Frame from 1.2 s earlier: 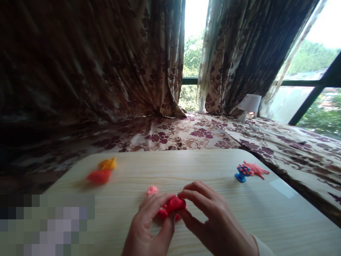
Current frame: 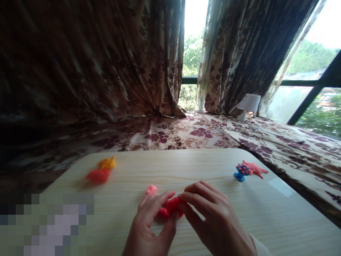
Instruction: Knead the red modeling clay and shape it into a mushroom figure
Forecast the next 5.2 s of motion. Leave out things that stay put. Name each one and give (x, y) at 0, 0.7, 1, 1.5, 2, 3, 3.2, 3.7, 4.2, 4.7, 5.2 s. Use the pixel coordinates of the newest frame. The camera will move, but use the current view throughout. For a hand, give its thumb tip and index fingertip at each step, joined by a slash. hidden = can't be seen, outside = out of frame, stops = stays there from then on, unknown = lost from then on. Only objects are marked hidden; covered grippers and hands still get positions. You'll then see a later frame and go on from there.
right hand: (182, 203)/(174, 204) (181, 206)/(171, 199) (181, 208)/(169, 204) (181, 208)/(167, 202) (182, 207)/(169, 201) (182, 210)/(168, 202) (182, 209)/(169, 203) (183, 207)/(173, 208) (182, 208)/(176, 212) (184, 206)/(175, 206) (183, 206)/(179, 214)

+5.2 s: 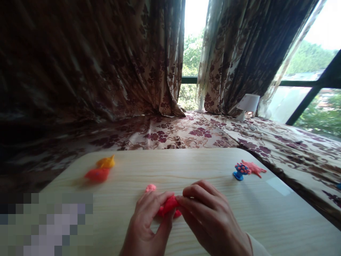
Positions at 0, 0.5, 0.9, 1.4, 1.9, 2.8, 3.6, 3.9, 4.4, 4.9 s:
left hand: (173, 208)/(174, 196) (173, 208)/(174, 196) (174, 210)/(174, 197) (173, 209)/(175, 199) (172, 209)/(175, 194) (171, 209)/(174, 196) (172, 209)/(175, 196) (175, 205)/(176, 196) (161, 195)/(170, 192) (168, 200)/(172, 193)
right hand: (182, 204)/(178, 213) (181, 205)/(176, 210) (181, 205)/(179, 214) (181, 207)/(179, 213) (181, 206)/(178, 209) (180, 207)/(176, 211) (181, 207)/(172, 206) (184, 202)/(174, 193) (188, 200)/(184, 200) (187, 191)/(180, 195)

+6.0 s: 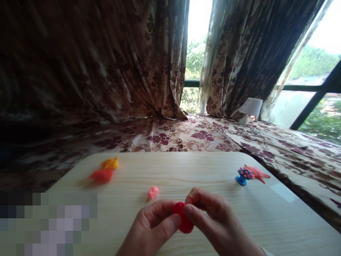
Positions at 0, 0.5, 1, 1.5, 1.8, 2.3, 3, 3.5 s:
left hand: (184, 213)/(189, 219) (183, 216)/(188, 214) (182, 213)/(189, 209) (180, 212)/(183, 210) (184, 216)/(190, 210) (185, 215)/(189, 204) (188, 218)/(192, 209) (184, 211)/(190, 207)
right hand: (181, 209)/(186, 222) (184, 202)/(189, 222) (184, 200)/(191, 224) (187, 199)/(191, 220) (186, 197)/(191, 222) stops

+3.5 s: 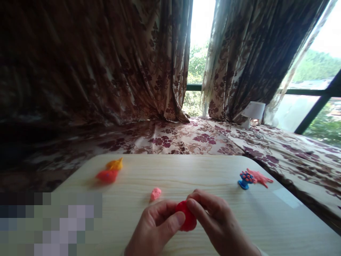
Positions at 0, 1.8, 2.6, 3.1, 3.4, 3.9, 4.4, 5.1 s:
red clay mushroom cap: (186, 215) (182, 213) (183, 209) (186, 211) (184, 211) (187, 215) (184, 210) (187, 209)
right hand: (187, 199)/(192, 219) (185, 204)/(187, 218) (188, 200)/(189, 212) (189, 198)/(190, 215) (188, 201)/(188, 216) (187, 200)/(188, 214) (188, 199)/(189, 219) (193, 191)/(193, 213)

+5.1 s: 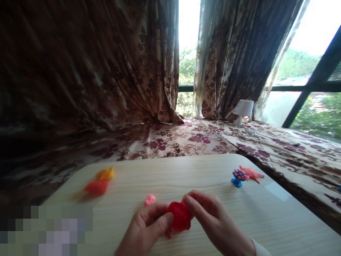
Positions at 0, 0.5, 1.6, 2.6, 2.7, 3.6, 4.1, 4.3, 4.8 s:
red clay mushroom cap: (179, 216) (180, 223) (177, 223) (177, 218) (177, 218) (178, 218) (177, 221) (178, 221) (177, 215)
left hand: (176, 214)/(180, 214) (184, 227)/(187, 221) (185, 227)/(186, 222) (180, 223)/(181, 215) (180, 223)/(181, 215) (179, 220)/(181, 216) (183, 224)/(185, 217) (184, 225)/(186, 216) (177, 218)/(179, 209)
right hand: (184, 197)/(185, 219) (181, 200)/(186, 224) (179, 207)/(183, 222) (182, 201)/(188, 221) (182, 199)/(190, 221) (183, 198)/(188, 218) (180, 203)/(182, 218) (182, 199)/(186, 222) (183, 198)/(186, 219)

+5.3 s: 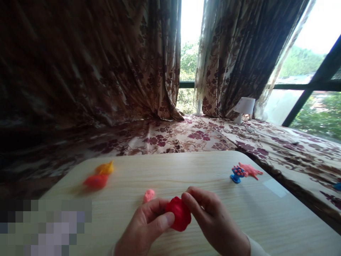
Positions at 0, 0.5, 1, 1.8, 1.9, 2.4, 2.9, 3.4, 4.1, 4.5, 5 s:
red clay mushroom cap: (178, 213) (177, 213) (175, 214) (172, 217) (173, 218) (172, 209) (171, 213) (170, 207) (173, 214) stops
left hand: (176, 212)/(181, 211) (174, 210)/(182, 197) (171, 207)/(178, 201) (172, 205)/(178, 204) (172, 207)/(179, 204) (169, 198)/(175, 200) (171, 202)/(177, 202) (168, 198)/(172, 198) (174, 210)/(180, 202) (174, 208)/(179, 204) (171, 203)/(177, 200)
right hand: (181, 194)/(190, 215) (186, 193)/(169, 199) (182, 199)/(166, 209) (180, 206)/(163, 204) (180, 206)/(162, 207) (179, 205)/(172, 191) (178, 211)/(165, 203) (180, 206)/(174, 187) (179, 209)/(167, 207) (178, 211)/(164, 206) (182, 206)/(174, 190)

